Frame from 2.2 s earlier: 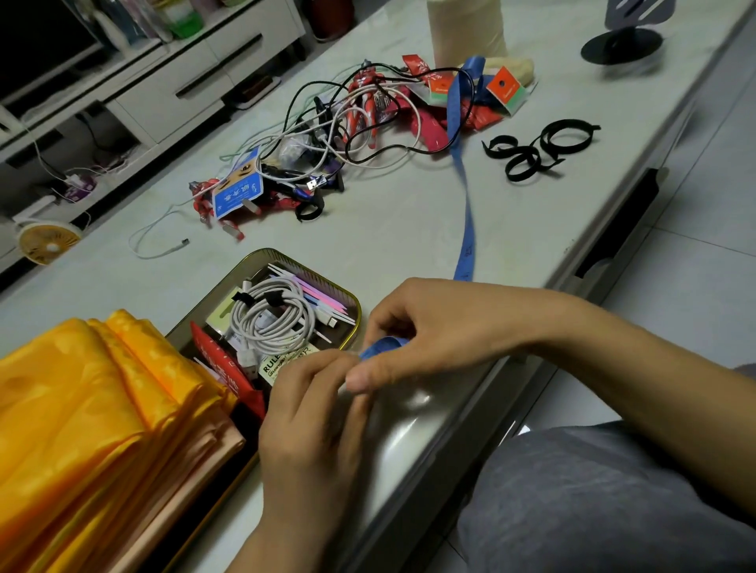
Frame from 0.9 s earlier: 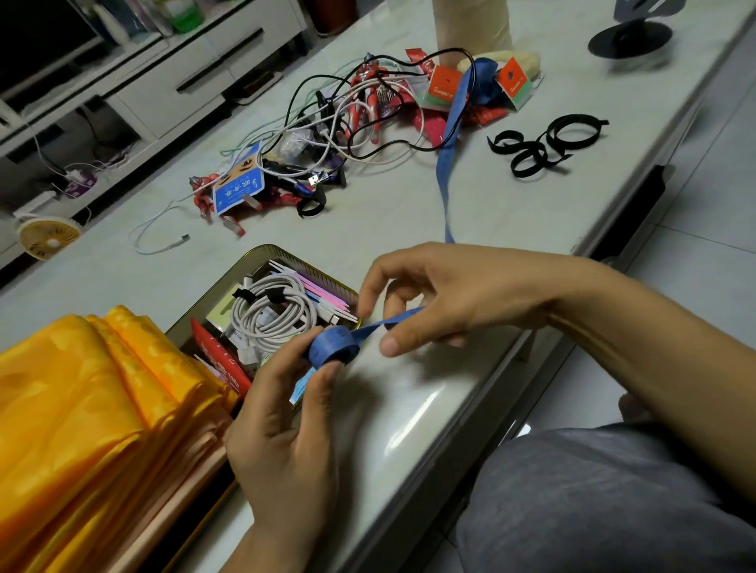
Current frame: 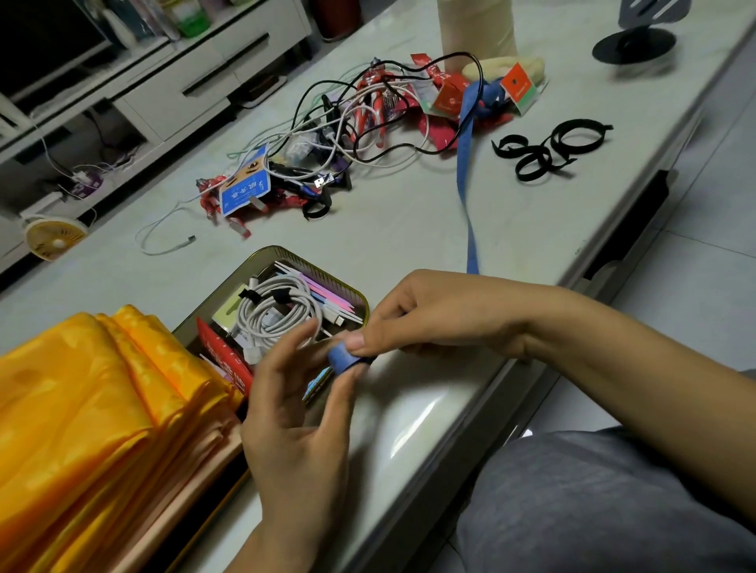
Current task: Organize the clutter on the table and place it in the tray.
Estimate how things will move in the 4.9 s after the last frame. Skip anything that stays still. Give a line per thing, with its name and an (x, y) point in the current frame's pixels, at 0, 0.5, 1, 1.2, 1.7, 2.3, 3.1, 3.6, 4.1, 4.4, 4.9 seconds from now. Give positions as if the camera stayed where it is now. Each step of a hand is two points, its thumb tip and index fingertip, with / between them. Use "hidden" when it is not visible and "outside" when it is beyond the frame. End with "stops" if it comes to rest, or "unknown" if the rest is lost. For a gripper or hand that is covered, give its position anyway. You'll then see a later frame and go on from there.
blue measuring tape: (345, 357) (376, 364) (361, 364) (363, 349) (354, 351) (359, 365) (343, 353) (390, 329) (351, 358) (362, 359) (351, 354)
left hand: (370, 364)/(328, 315) (371, 373)/(368, 338) (354, 365)/(345, 323) (354, 366)/(339, 315) (357, 359)/(360, 325) (359, 366)/(358, 332) (345, 359)/(337, 334) (357, 371)/(358, 343) (359, 364)/(359, 330) (356, 366)/(358, 330) (372, 368)/(340, 302)
right hand: (335, 344)/(380, 367) (397, 351)/(394, 374) (354, 354)/(375, 381) (337, 371)/(369, 379) (358, 353)/(367, 378) (348, 359)/(367, 366) (385, 326)/(388, 345) (330, 367)/(366, 369) (352, 351)/(369, 384) (366, 323)/(401, 359) (347, 349)/(382, 377)

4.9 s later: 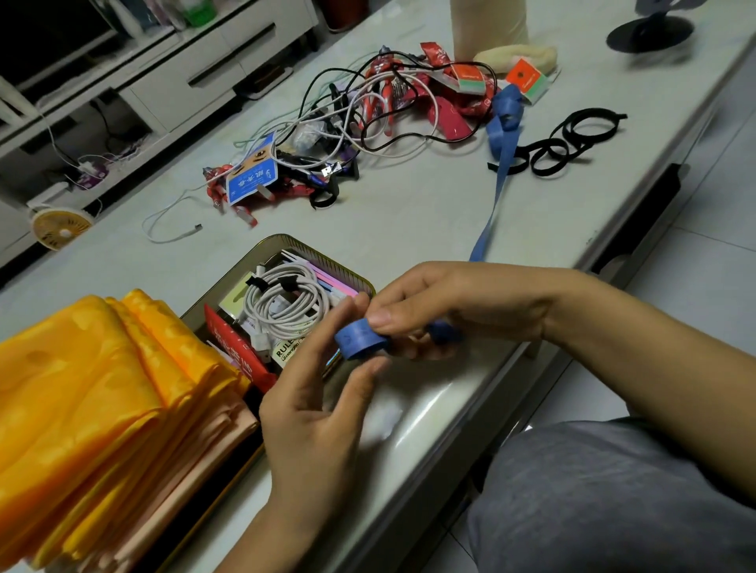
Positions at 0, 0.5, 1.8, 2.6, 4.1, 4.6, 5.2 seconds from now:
blue measuring tape: (360, 339) (371, 322) (334, 331) (327, 333) (308, 276) (324, 296) (311, 278)
left hand: (381, 354)/(349, 288) (351, 354)/(359, 320) (345, 338)/(324, 292) (350, 338)/(323, 283) (314, 287)/(294, 256) (324, 299)/(328, 264) (321, 285)/(314, 262)
right hand: (357, 334)/(391, 362) (334, 341)/(375, 350) (330, 325)/(344, 353) (318, 328)/(350, 352) (310, 274)/(331, 310) (301, 282)/(332, 320) (312, 264)/(325, 308)

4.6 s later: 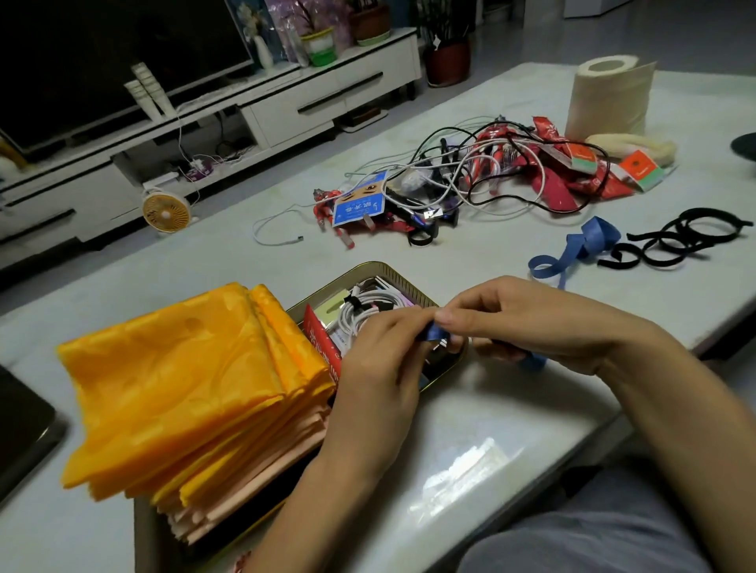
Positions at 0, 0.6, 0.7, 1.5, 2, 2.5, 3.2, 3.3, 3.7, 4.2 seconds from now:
blue measuring tape: (433, 332) (427, 313) (429, 320) (428, 317) (437, 338) (426, 331) (434, 324) (429, 321) (443, 340) (431, 325)
left hand: (430, 334)/(438, 303) (432, 322)/(431, 300) (428, 327)/(433, 304) (444, 333)/(415, 289) (437, 343)/(432, 319) (431, 334)/(427, 308) (449, 340)/(440, 305) (439, 335)/(437, 306) (428, 344)/(434, 327) (443, 343)/(420, 301)
right hand: (425, 316)/(439, 355) (435, 302)/(433, 343) (438, 310)/(451, 344) (434, 310)/(442, 350) (445, 338)/(458, 359) (442, 343)/(453, 364) (435, 318)/(455, 360) (425, 316)/(440, 363) (453, 321)/(479, 367) (444, 319)/(449, 364)

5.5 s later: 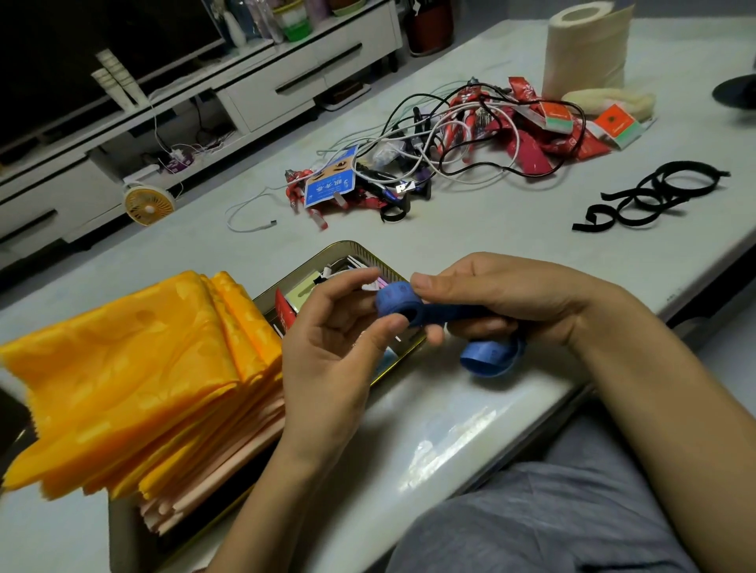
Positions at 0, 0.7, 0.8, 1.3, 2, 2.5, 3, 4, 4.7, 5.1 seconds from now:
blue measuring tape: (399, 302) (392, 299) (390, 301) (391, 312) (379, 328) (397, 318) (382, 323) (315, 277) (403, 338) (395, 337)
left hand: (413, 315)/(388, 273) (393, 316)/(389, 275) (396, 309)/(390, 271) (403, 324)/(401, 269) (397, 328)/(410, 276) (407, 324)/(410, 288) (394, 326)/(408, 296) (328, 283)/(335, 250) (408, 340)/(413, 299) (395, 338)/(401, 302)
right hand: (405, 277)/(425, 334) (393, 271)/(386, 327) (393, 272)/(389, 332) (384, 299)/(410, 342) (372, 318)/(408, 354) (420, 348)/(420, 358) (381, 317)/(403, 345) (341, 277)/(347, 296) (388, 338)/(407, 346) (375, 329)/(385, 344)

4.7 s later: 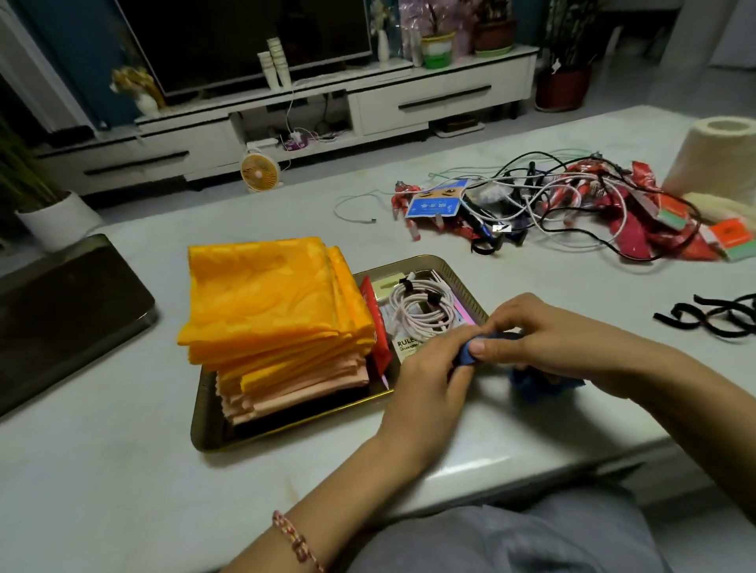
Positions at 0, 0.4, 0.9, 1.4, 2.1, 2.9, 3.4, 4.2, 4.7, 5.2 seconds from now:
blue measuring tape: (469, 352) (461, 349) (350, 293) (345, 290) (345, 269) (346, 273) (359, 285) (347, 290) (404, 336) (350, 268)
left hand: (472, 356)/(487, 324) (459, 351)/(474, 323) (356, 297)/(371, 277) (337, 293)/(346, 266) (350, 277)/(344, 249) (362, 287)/(352, 252) (367, 290)/(364, 264) (358, 293)/(362, 268) (361, 291)/(363, 264) (359, 279)/(354, 259)
right hand: (458, 346)/(470, 359) (447, 335)/(452, 351) (349, 283)/(362, 300) (336, 290)/(344, 294) (350, 261)/(344, 285) (344, 266)/(361, 296) (369, 298)/(363, 305) (340, 275)/(350, 308) (333, 281)/(367, 312) (348, 271)/(354, 300)

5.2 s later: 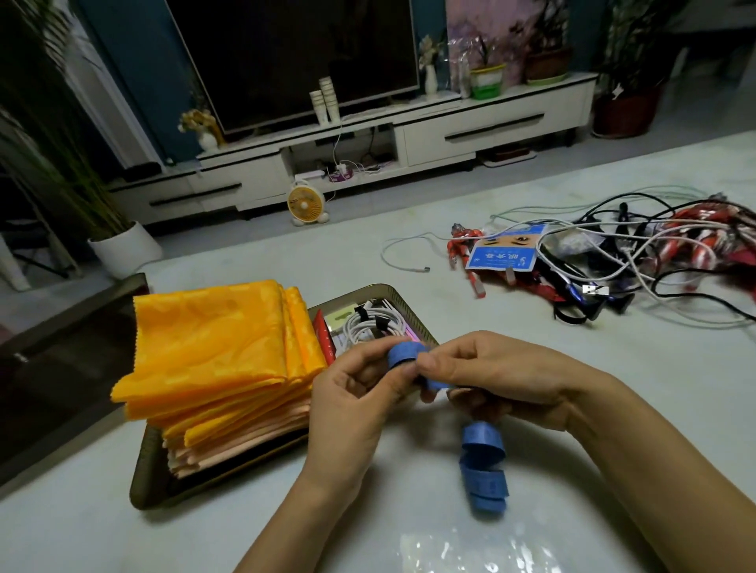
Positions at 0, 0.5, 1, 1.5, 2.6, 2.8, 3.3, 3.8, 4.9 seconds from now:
blue measuring tape: (409, 356) (418, 370) (409, 374) (409, 361) (415, 372) (412, 372) (411, 372) (412, 359) (419, 371)
left hand: (421, 370)/(414, 341) (426, 378)/(430, 351) (421, 382)/(429, 351) (436, 385)/(420, 343) (440, 388)/(431, 342) (436, 391)/(428, 344) (425, 388)/(423, 339) (431, 373)/(433, 344) (440, 387)/(429, 331)
right hand: (408, 365)/(413, 397) (440, 370)/(447, 395) (408, 367)/(428, 396) (411, 368)/(420, 396) (408, 359)/(420, 389) (409, 359)/(412, 386) (400, 357)/(414, 388) (399, 336)/(400, 380) (404, 342)/(420, 394)

